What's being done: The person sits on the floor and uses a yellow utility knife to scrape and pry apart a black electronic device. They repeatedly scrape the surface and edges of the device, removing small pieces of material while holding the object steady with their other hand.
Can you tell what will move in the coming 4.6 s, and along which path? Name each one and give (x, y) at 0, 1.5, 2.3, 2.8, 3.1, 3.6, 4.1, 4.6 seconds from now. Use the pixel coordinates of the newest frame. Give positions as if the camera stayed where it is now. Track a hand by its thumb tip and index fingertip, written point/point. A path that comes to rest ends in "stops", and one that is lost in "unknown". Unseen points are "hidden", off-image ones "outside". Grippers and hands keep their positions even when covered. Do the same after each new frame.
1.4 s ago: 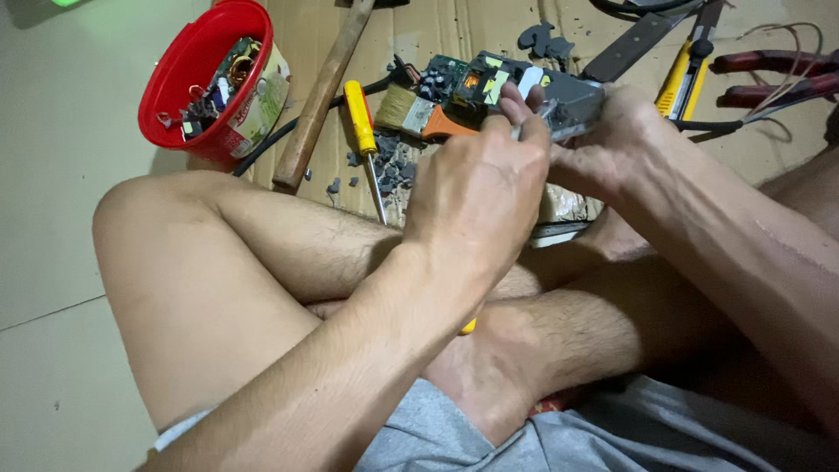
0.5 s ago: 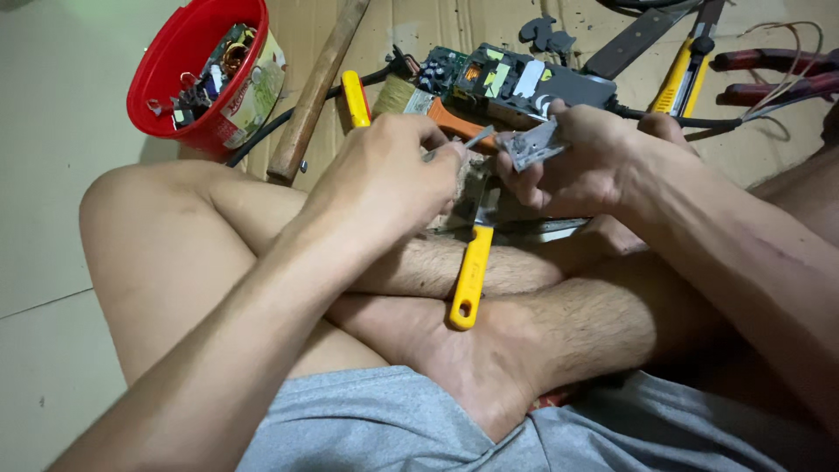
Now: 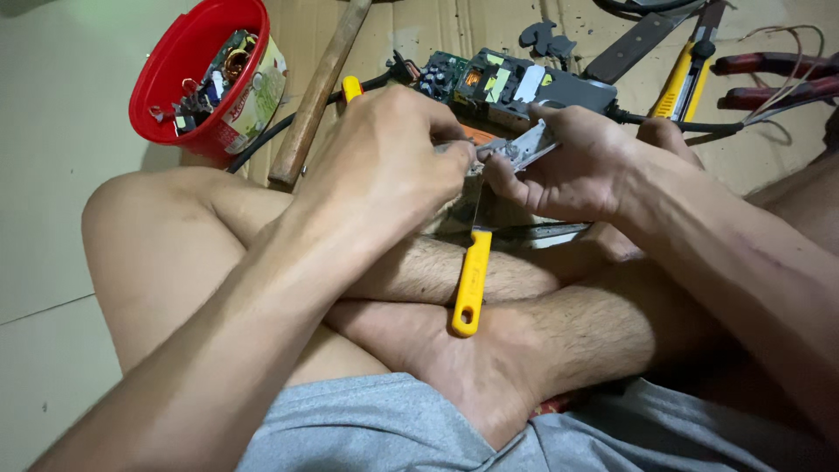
gray metal heat sink bracket: (522, 148) (519, 149) (554, 126) (535, 122) (541, 119) (544, 115) (543, 124) (551, 122)
left hand: (459, 144)/(463, 142) (477, 172)/(459, 179) (511, 147)/(507, 153) (481, 162)/(476, 154) (484, 158)/(493, 172) (501, 151)/(500, 164) (492, 174)/(496, 174) (518, 167)/(509, 193)
right hand: (529, 108)/(484, 147) (539, 77)/(485, 113) (561, 71)/(530, 112) (566, 51)/(500, 95) (550, 38)/(483, 89) (587, 43)/(518, 80) (576, 44)/(507, 85) (589, 65)/(528, 102)

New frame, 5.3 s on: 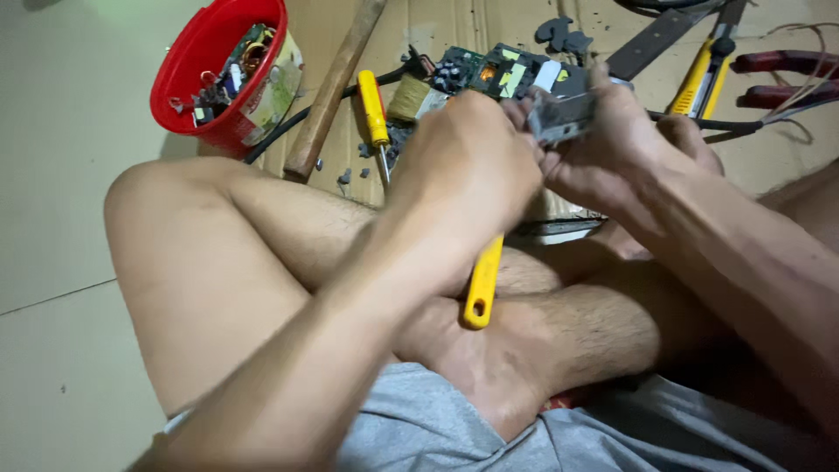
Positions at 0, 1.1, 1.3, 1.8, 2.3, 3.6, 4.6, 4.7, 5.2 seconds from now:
gray metal heat sink bracket: (561, 117) (574, 104) (578, 111) (564, 120) (531, 106) (403, 57) (687, 11) outside outside
small flat screwdriver with yellow and clear handle: hidden hidden hidden (537, 153) (461, 148) hidden (436, 177) stops
left hand: (530, 149)/(524, 169) (506, 148)/(523, 171) (520, 147)/(523, 150) (548, 164)/(537, 170) (463, 153)/(467, 162) (391, 182)/(388, 170) (445, 175)/(430, 186) stops
right hand: (600, 57)/(530, 89) (601, 68)/(525, 98) (591, 73)/(543, 88) (596, 69)/(550, 94) (535, 109)/(513, 90) (424, 70)/(421, 92) (699, 30)/(699, 41) (713, 25)/(705, 41) (747, 8)/(735, 8)

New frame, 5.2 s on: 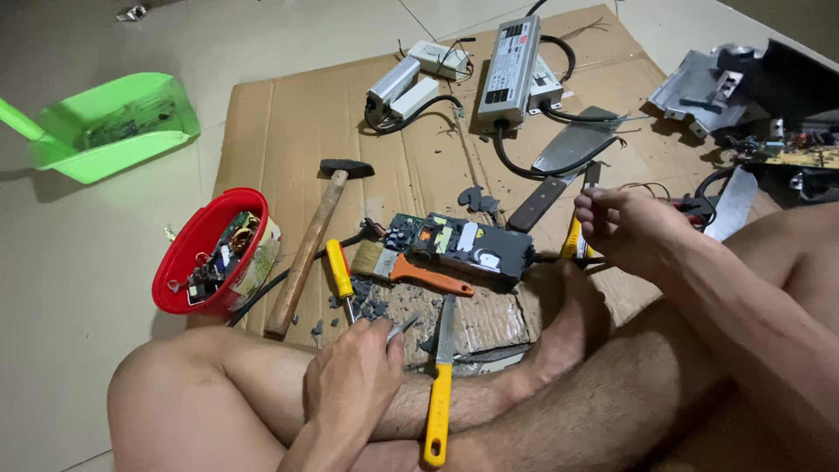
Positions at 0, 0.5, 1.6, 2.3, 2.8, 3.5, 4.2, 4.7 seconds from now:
small flat screwdriver with yellow and clear handle: (393, 334) (360, 299) (333, 301) (326, 300) (349, 301) (360, 294) (359, 297) hidden
yellow-handled knife: (442, 380) (442, 380) (391, 311) (389, 315) (389, 315) (377, 291) (373, 293) (384, 298)
left hand: (400, 336)/(385, 343) (362, 315)/(369, 319) (325, 296)/(341, 302) (321, 291)/(338, 299) (358, 319)/(342, 300) (403, 336)/(375, 312) stops
right hand: (591, 194)/(584, 194) (489, 267)/(492, 258) (402, 305)/(406, 297) (435, 315)/(422, 281) (479, 258)/(489, 220) (480, 277)/(495, 225) (484, 221)/(498, 227) (470, 249)/(491, 244)

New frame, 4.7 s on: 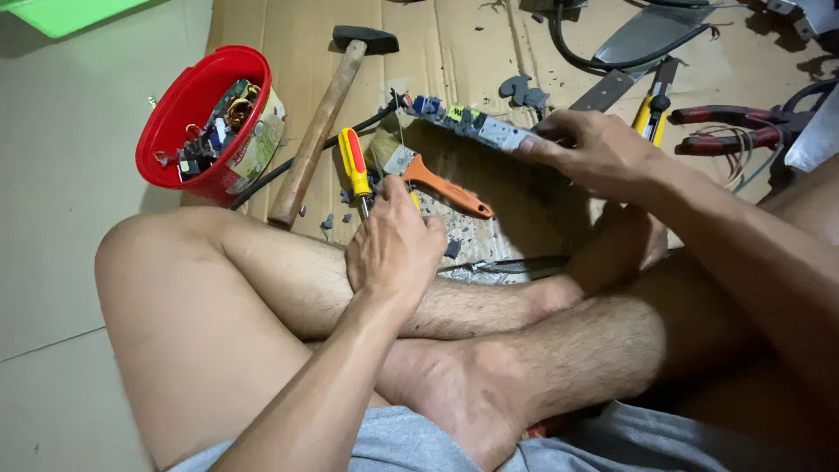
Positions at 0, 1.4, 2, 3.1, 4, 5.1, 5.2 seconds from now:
small flat screwdriver with yellow and clear handle: hidden hidden hidden (510, 188) (496, 187) (492, 202) (498, 192)
yellow-handled knife: (409, 184) (396, 189) (422, 163) stops
black potted circuit board with cables: (496, 134) (488, 151) stops
left hand: (425, 226)/(402, 196) (404, 202)/(396, 183) (406, 216)/(376, 192) (509, 213)/(503, 197) (497, 210)/(492, 212) (502, 211)/(498, 203) (500, 217)/(498, 204)
right hand: (518, 135)/(537, 137) (498, 173)/(535, 153) (503, 205)/(546, 149) (520, 233)/(560, 162) (501, 210)/(550, 160) (505, 217)/(549, 157) (511, 213)/(551, 158)

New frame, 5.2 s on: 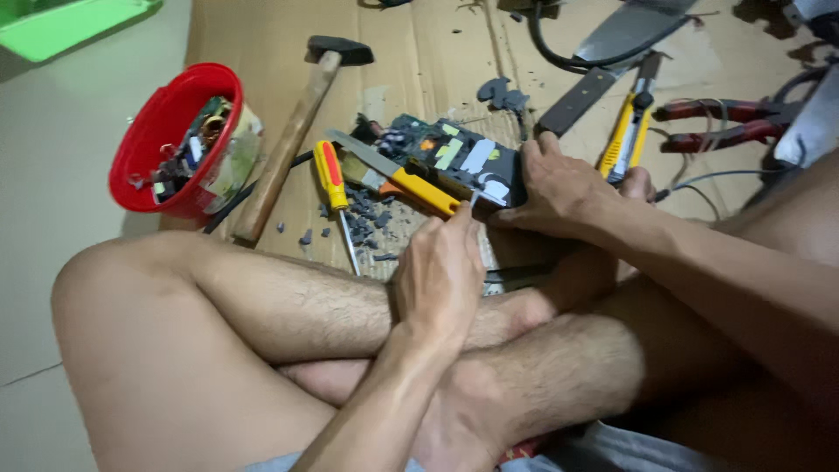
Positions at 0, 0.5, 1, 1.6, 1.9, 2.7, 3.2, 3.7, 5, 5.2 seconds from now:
small flat screwdriver with yellow and clear handle: (471, 206) (471, 193) (481, 196) (442, 201) (443, 211) (465, 212) (477, 213) hidden (469, 205) (477, 202)
left hand: (472, 231)/(473, 217) (472, 213)/(469, 196) (482, 210)/(482, 201) (461, 208)/(459, 210) (457, 216)/(455, 215) (473, 235)/(478, 229) (480, 213)/(479, 208) (502, 181)/(498, 182) (476, 219)/(480, 217) (479, 213)/(483, 216)
right hand: (490, 224)/(531, 165) (491, 228)/(527, 166) (485, 224)/(530, 165) (477, 181)/(505, 151) (504, 169)/(516, 159) (497, 231)/(537, 167) (498, 233)/(535, 171) (505, 232)/(534, 172) (503, 166)/(535, 162) (490, 226)/(543, 175)

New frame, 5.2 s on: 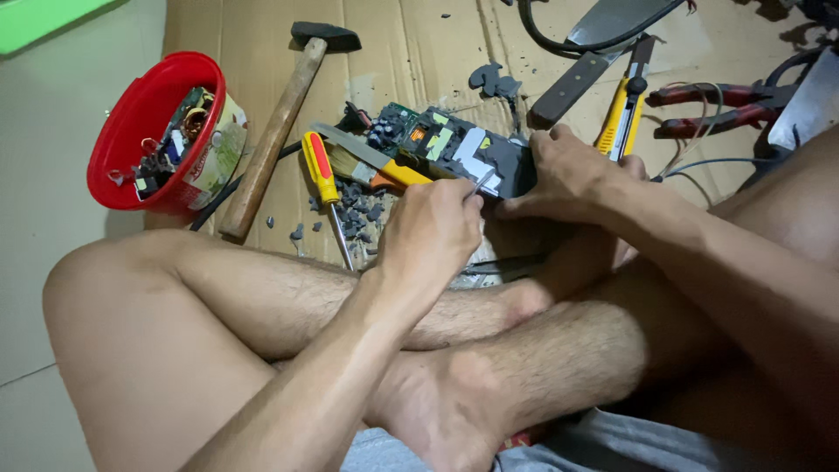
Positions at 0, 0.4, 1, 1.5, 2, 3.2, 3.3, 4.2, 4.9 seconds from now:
small flat screwdriver with yellow and clear handle: (473, 191) (492, 184) (472, 178) (469, 159) (465, 184) (457, 184) (460, 178) hidden (475, 197)
black potted circuit board with cables: (456, 151) (459, 150) (458, 147) (472, 144) (458, 151) (457, 145) stops
left hand: (476, 203)/(479, 206) (483, 210)/(481, 212) (465, 210)/(470, 203) (488, 151)/(492, 156) (472, 195)/(458, 181) (470, 186)/(464, 188) (467, 191)/(462, 191) (469, 178)/(466, 188) (467, 188)/(481, 196)
right hand: (487, 216)/(540, 163) (495, 229)/(537, 161) (500, 218)/(536, 160) (488, 221)/(538, 156) (537, 136)/(561, 140) (488, 207)/(517, 146) (485, 208)/(516, 147) (488, 205)/(518, 148) (480, 190)/(519, 146)

